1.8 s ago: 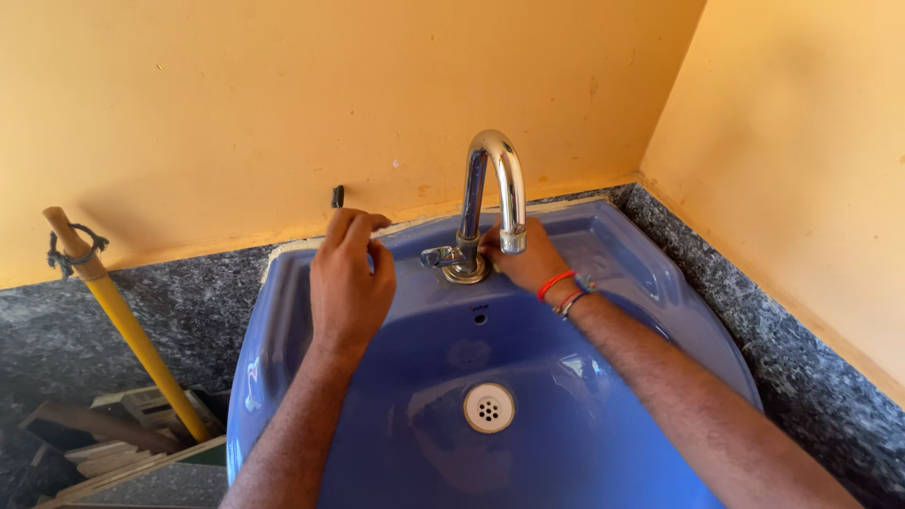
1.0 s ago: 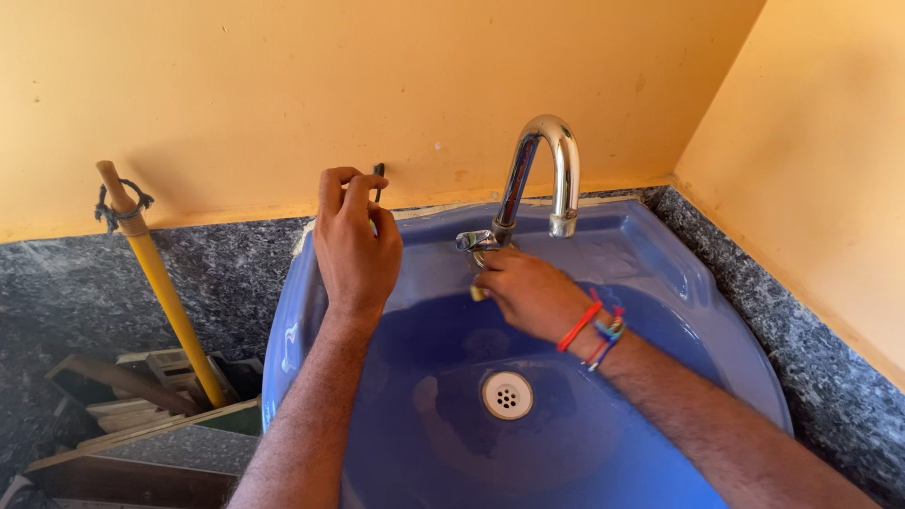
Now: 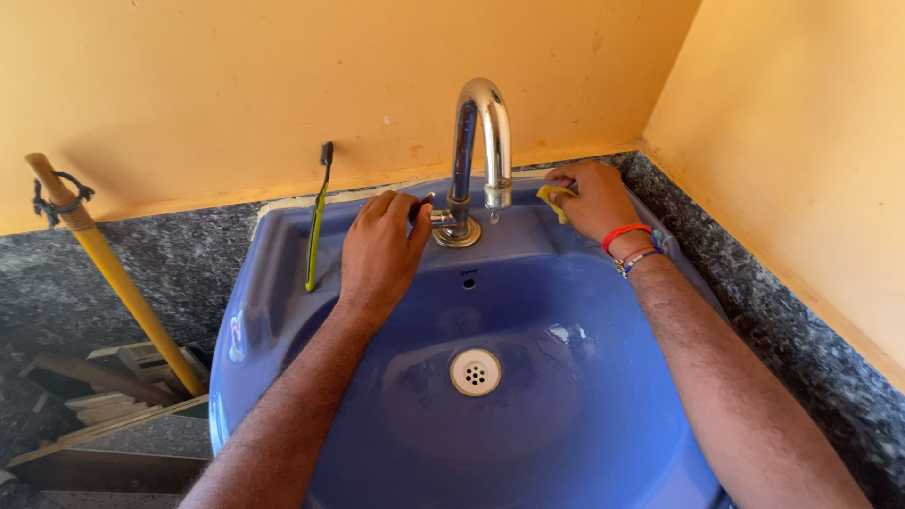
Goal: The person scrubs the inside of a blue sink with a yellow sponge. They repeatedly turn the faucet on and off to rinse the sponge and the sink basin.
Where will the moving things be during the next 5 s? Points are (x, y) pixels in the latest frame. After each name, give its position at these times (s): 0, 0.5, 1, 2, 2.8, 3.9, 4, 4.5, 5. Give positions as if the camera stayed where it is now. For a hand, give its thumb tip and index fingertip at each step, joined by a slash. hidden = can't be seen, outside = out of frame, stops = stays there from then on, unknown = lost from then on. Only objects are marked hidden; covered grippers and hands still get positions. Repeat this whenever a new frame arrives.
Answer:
yellow sponge: (553, 199) (548, 216) (552, 221) (544, 429) (518, 364) (381, 409) (384, 459) (523, 349) (452, 495)
chrome faucet handle: (431, 216) (436, 216) (437, 217) (404, 223) stops
left hand: (429, 208)/(415, 211) (432, 204)/(427, 197) (423, 220)/(433, 206) (369, 200)/(371, 167) (364, 209)/(367, 170) stops
right hand: (552, 196)/(551, 181) (539, 227)/(538, 209) (552, 244)/(540, 215) (535, 426)/(524, 410) (515, 369)/(506, 356) (379, 404)/(372, 395) (377, 451)/(376, 449) (528, 350)/(524, 342) (436, 492)/(432, 486)

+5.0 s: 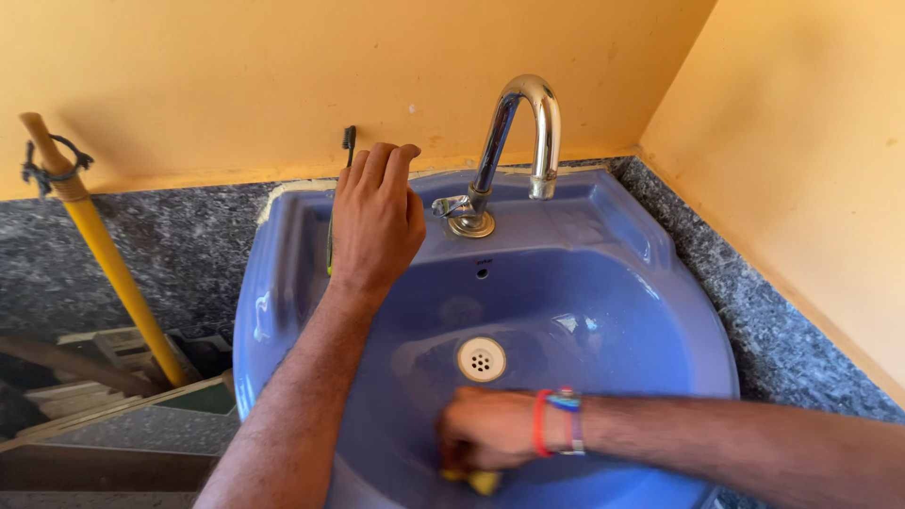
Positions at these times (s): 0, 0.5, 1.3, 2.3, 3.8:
yellow sponge: (474, 478) (546, 299) (507, 338) (516, 307) (535, 331)
left hand: (402, 192)/(411, 154) (407, 200)/(415, 181) (402, 198)/(411, 178) (482, 234)/(487, 226) (473, 228)/(482, 215)
right hand: (459, 475)/(452, 470) (568, 304)/(550, 297) (496, 320)/(480, 324) (530, 305)/(504, 303) (546, 340)/(538, 321)

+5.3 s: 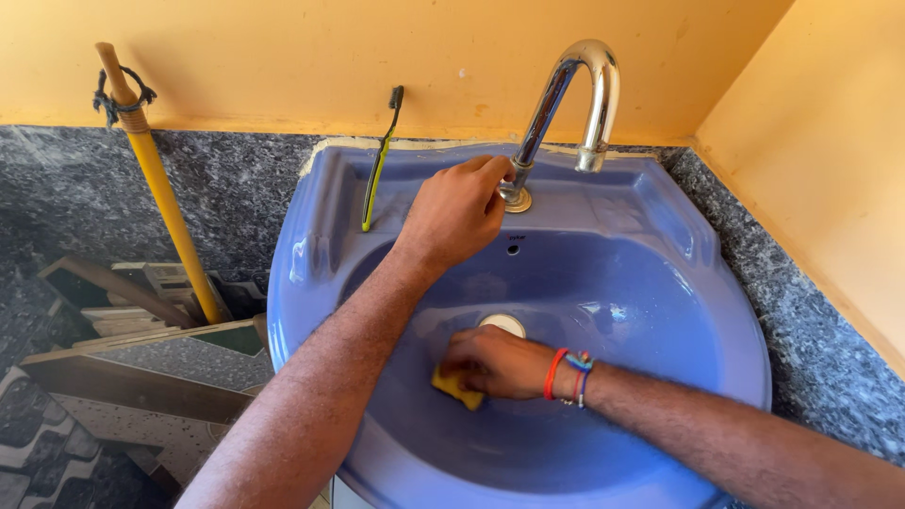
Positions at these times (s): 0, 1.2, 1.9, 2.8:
yellow sponge: (457, 387) (448, 363) (491, 328) (524, 295)
right hand: (464, 389)/(450, 376) (474, 375)/(434, 350) (508, 331)/(479, 319) (524, 297)/(510, 294)

